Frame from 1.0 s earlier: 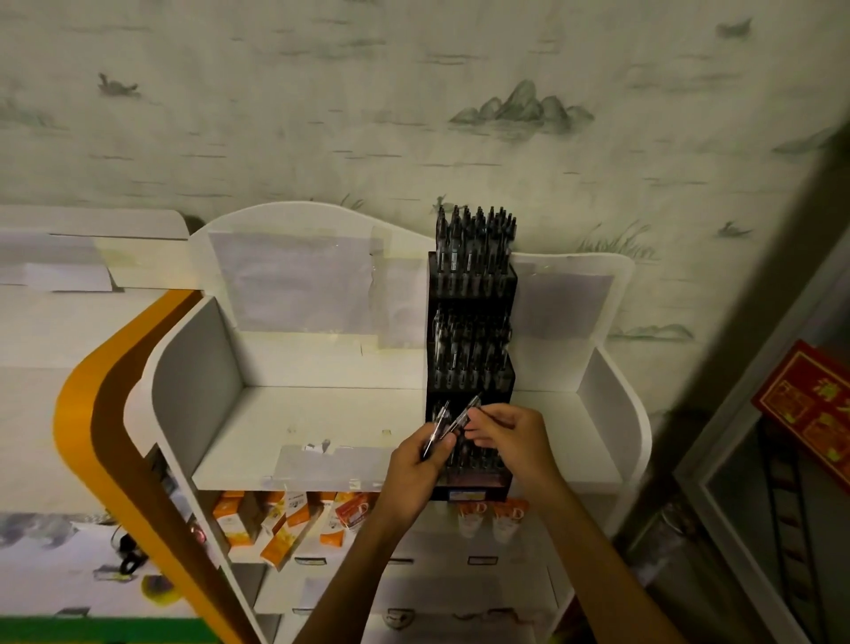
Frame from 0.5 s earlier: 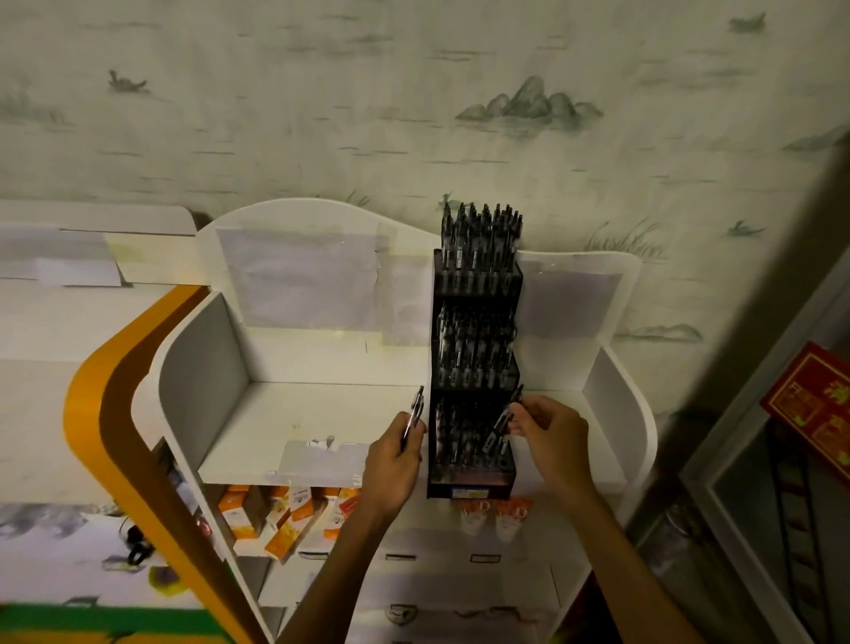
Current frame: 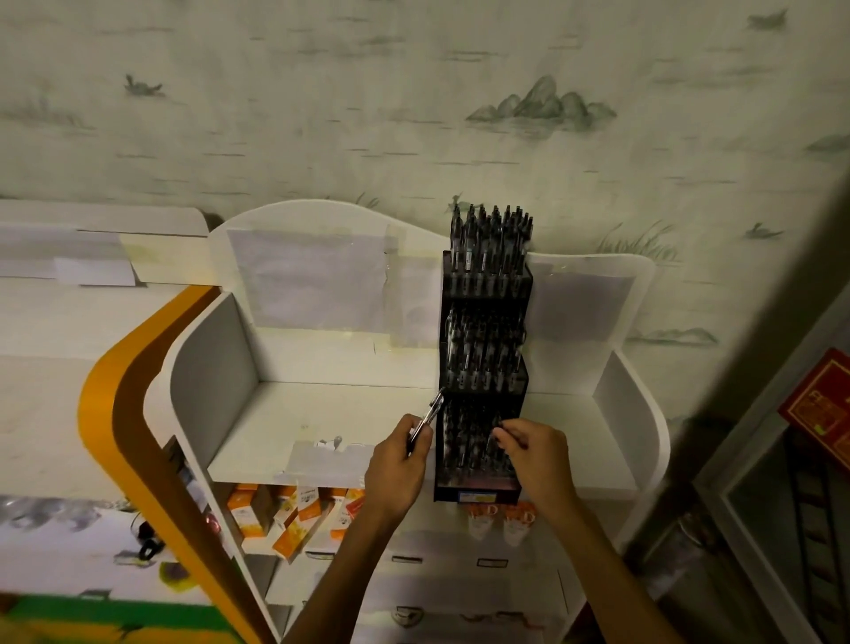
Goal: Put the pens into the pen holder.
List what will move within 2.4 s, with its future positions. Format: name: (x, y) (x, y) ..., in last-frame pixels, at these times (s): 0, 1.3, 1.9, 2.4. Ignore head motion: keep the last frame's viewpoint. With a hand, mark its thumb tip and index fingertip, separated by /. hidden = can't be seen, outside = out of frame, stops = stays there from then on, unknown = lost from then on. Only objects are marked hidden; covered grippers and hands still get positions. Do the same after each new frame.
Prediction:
black and clear pen: (425, 421) (486, 422) (511, 441) (514, 445)
left hand: (428, 424)/(430, 430) (481, 436)/(482, 427) (439, 423)/(436, 407) (435, 428)/(433, 410)
right hand: (495, 431)/(494, 437) (509, 404)/(506, 401) (514, 423)/(514, 418) (509, 425)/(510, 422)

